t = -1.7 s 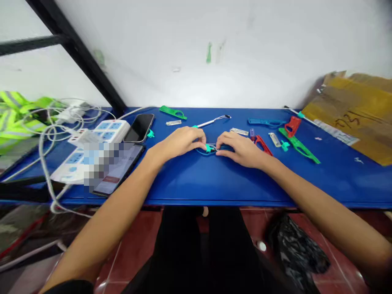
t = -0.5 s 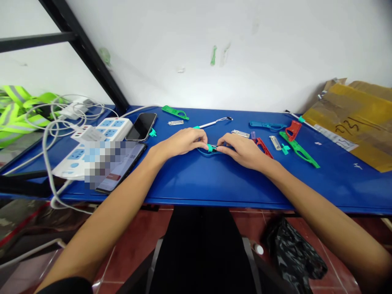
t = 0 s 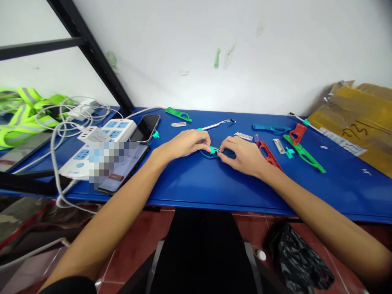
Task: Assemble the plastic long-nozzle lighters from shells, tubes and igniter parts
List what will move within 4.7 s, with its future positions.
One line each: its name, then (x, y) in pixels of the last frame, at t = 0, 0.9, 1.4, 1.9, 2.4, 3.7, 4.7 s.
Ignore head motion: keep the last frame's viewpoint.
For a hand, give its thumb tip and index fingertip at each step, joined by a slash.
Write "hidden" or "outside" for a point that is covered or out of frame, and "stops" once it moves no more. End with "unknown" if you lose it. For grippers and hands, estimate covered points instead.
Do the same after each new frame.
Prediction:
metal nozzle tube with teal collar: hidden hidden hidden (194, 147) hidden (184, 148) (186, 151)
left hand: (210, 149)/(206, 149) (208, 146)/(209, 149) (206, 146)/(207, 148) (202, 139)/(203, 141) (204, 148)/(206, 148) (197, 148)/(195, 149) (200, 149)/(200, 141)
right hand: (219, 153)/(221, 154) (218, 153)/(218, 149) (219, 156)/(213, 151) (220, 156)/(215, 154) (221, 155)/(213, 143) (222, 155)/(216, 149) (245, 136)/(244, 133)

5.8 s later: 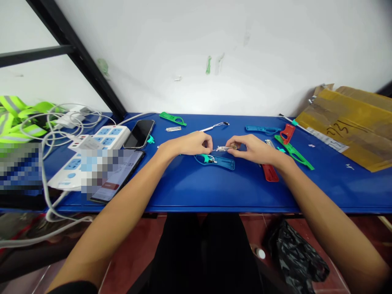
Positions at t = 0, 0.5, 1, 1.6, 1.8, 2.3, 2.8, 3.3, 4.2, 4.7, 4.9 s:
left hand: (207, 153)/(210, 155) (213, 153)/(213, 154) (212, 152)/(212, 154) (213, 152)/(211, 155) (213, 153)/(211, 154) (213, 152)/(212, 154) (217, 153)/(210, 158) (216, 157)/(213, 156) (219, 165)/(218, 153) (222, 161)/(218, 151) (221, 164)/(216, 147)
right hand: (227, 151)/(226, 151) (225, 153)/(225, 152) (225, 153)/(224, 152) (224, 153)/(223, 151) (223, 153)/(222, 151) (222, 153)/(221, 152) (224, 153)/(223, 152) (224, 159)/(223, 158) (234, 151)/(230, 151) (236, 150)/(230, 151) (235, 150)/(229, 148)

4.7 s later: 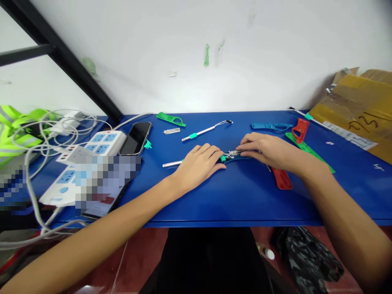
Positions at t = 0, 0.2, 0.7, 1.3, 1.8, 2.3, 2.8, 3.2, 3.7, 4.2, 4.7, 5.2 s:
metal nozzle tube with teal collar: (183, 163) (180, 164) (182, 163) (181, 162) (182, 160) (181, 162) (171, 174) (167, 175) (165, 177) (159, 179) stops
clear lighter fuel tank: (237, 153) (236, 153) (237, 153) (237, 155) (237, 155) (239, 151) (229, 159) stops
blue lighter shell half (cover): (269, 127) (269, 127) (269, 127) (269, 127) (269, 127) (269, 127) (269, 127) (269, 127) (252, 135) (220, 151) (219, 164) (217, 174)
left hand: (226, 166)/(222, 154) (225, 170)/(219, 150) (218, 165)/(215, 158) (218, 164)/(211, 159) (218, 163)/(211, 160) (217, 165)/(212, 160) (205, 176)/(206, 165) (205, 177)/(203, 160) (198, 174)/(194, 156) (195, 177)/(197, 159) (195, 174)/(202, 165) (188, 176)/(195, 178)
right hand: (241, 153)/(235, 153) (241, 153)/(233, 150) (236, 153)/(231, 157) (239, 154)/(231, 156) (245, 154)/(237, 157) (249, 158)/(236, 157) (243, 166)/(225, 164) (235, 169)/(220, 165) (263, 121)/(251, 116) (236, 149)/(233, 127) (227, 170)/(222, 158) (227, 177)/(218, 170)

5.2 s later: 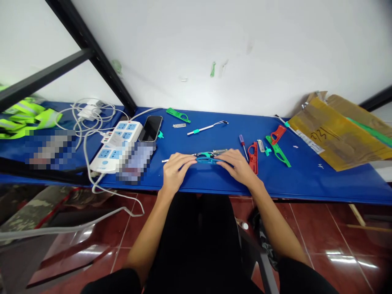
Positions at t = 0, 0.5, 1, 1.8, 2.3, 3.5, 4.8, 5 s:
blue lighter shell half (base): (212, 155) (212, 155) (210, 156) (209, 158) (211, 151) (208, 119) (199, 129) (197, 133)
metal nozzle tube with teal collar: (176, 159) (176, 159) (176, 160) (174, 157) (180, 142) (184, 79) (171, 79) (181, 80)
blue lighter shell half (cover): (211, 161) (212, 152) (211, 154) (209, 156) (212, 149) (209, 119) (199, 127) (197, 132)
left hand: (193, 160)/(197, 162) (189, 153)/(191, 148) (193, 156)/(197, 154) (192, 155)/(194, 155) (198, 148)/(203, 149) (203, 100)/(205, 109) (186, 92)/(199, 109) (194, 95)/(198, 116)
right hand: (218, 163)/(213, 158) (222, 156)/(218, 147) (217, 155)/(213, 148) (214, 160)/(210, 152) (217, 155)/(217, 150) (208, 125)/(206, 123) (195, 137)/(200, 139) (195, 140)/(197, 147)

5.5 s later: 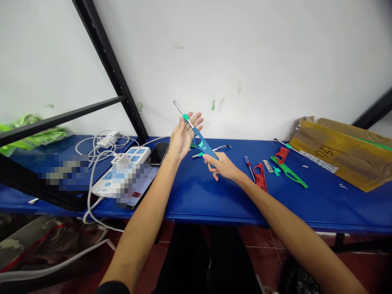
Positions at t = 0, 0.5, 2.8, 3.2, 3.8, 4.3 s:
blue lighter shell half (base): (206, 149) (210, 146) (182, 137) (185, 138) (187, 137) (189, 139)
metal nozzle tube with teal collar: (183, 113) (189, 114) (175, 111) (179, 109) (182, 108) (186, 107)
blue lighter shell half (cover): (206, 148) (210, 145) (182, 137) (185, 138) (187, 137) (189, 139)
left hand: (185, 112)/(194, 114) (200, 123)/(205, 128) (177, 125)/(186, 124) (181, 123)/(189, 124) (183, 123)/(191, 124) (188, 124)/(196, 124)

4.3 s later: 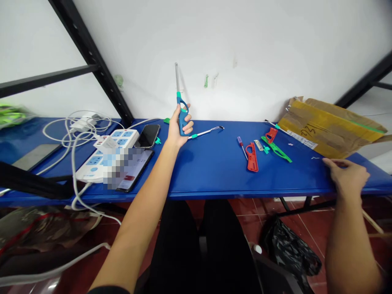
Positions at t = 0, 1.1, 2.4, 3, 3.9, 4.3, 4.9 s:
blue lighter shell half (base): (183, 119) (186, 119) (195, 117) (197, 114) (200, 115) stops
metal nozzle tube with teal collar: (178, 81) (184, 83) (189, 69) (195, 63) (204, 65) (206, 69) (203, 75)
blue lighter shell half (cover): (183, 119) (186, 119) (195, 117) (197, 114) (200, 115) stops
left hand: (180, 102)/(190, 102) (181, 105)/(194, 107) (187, 100)/(200, 110) (190, 100)/(203, 110) (196, 100)/(209, 108) stops
right hand: (326, 159)/(330, 160) (322, 153)/(323, 158) (199, 132)/(198, 135) (195, 133)/(202, 133) (195, 135)/(199, 136) stops

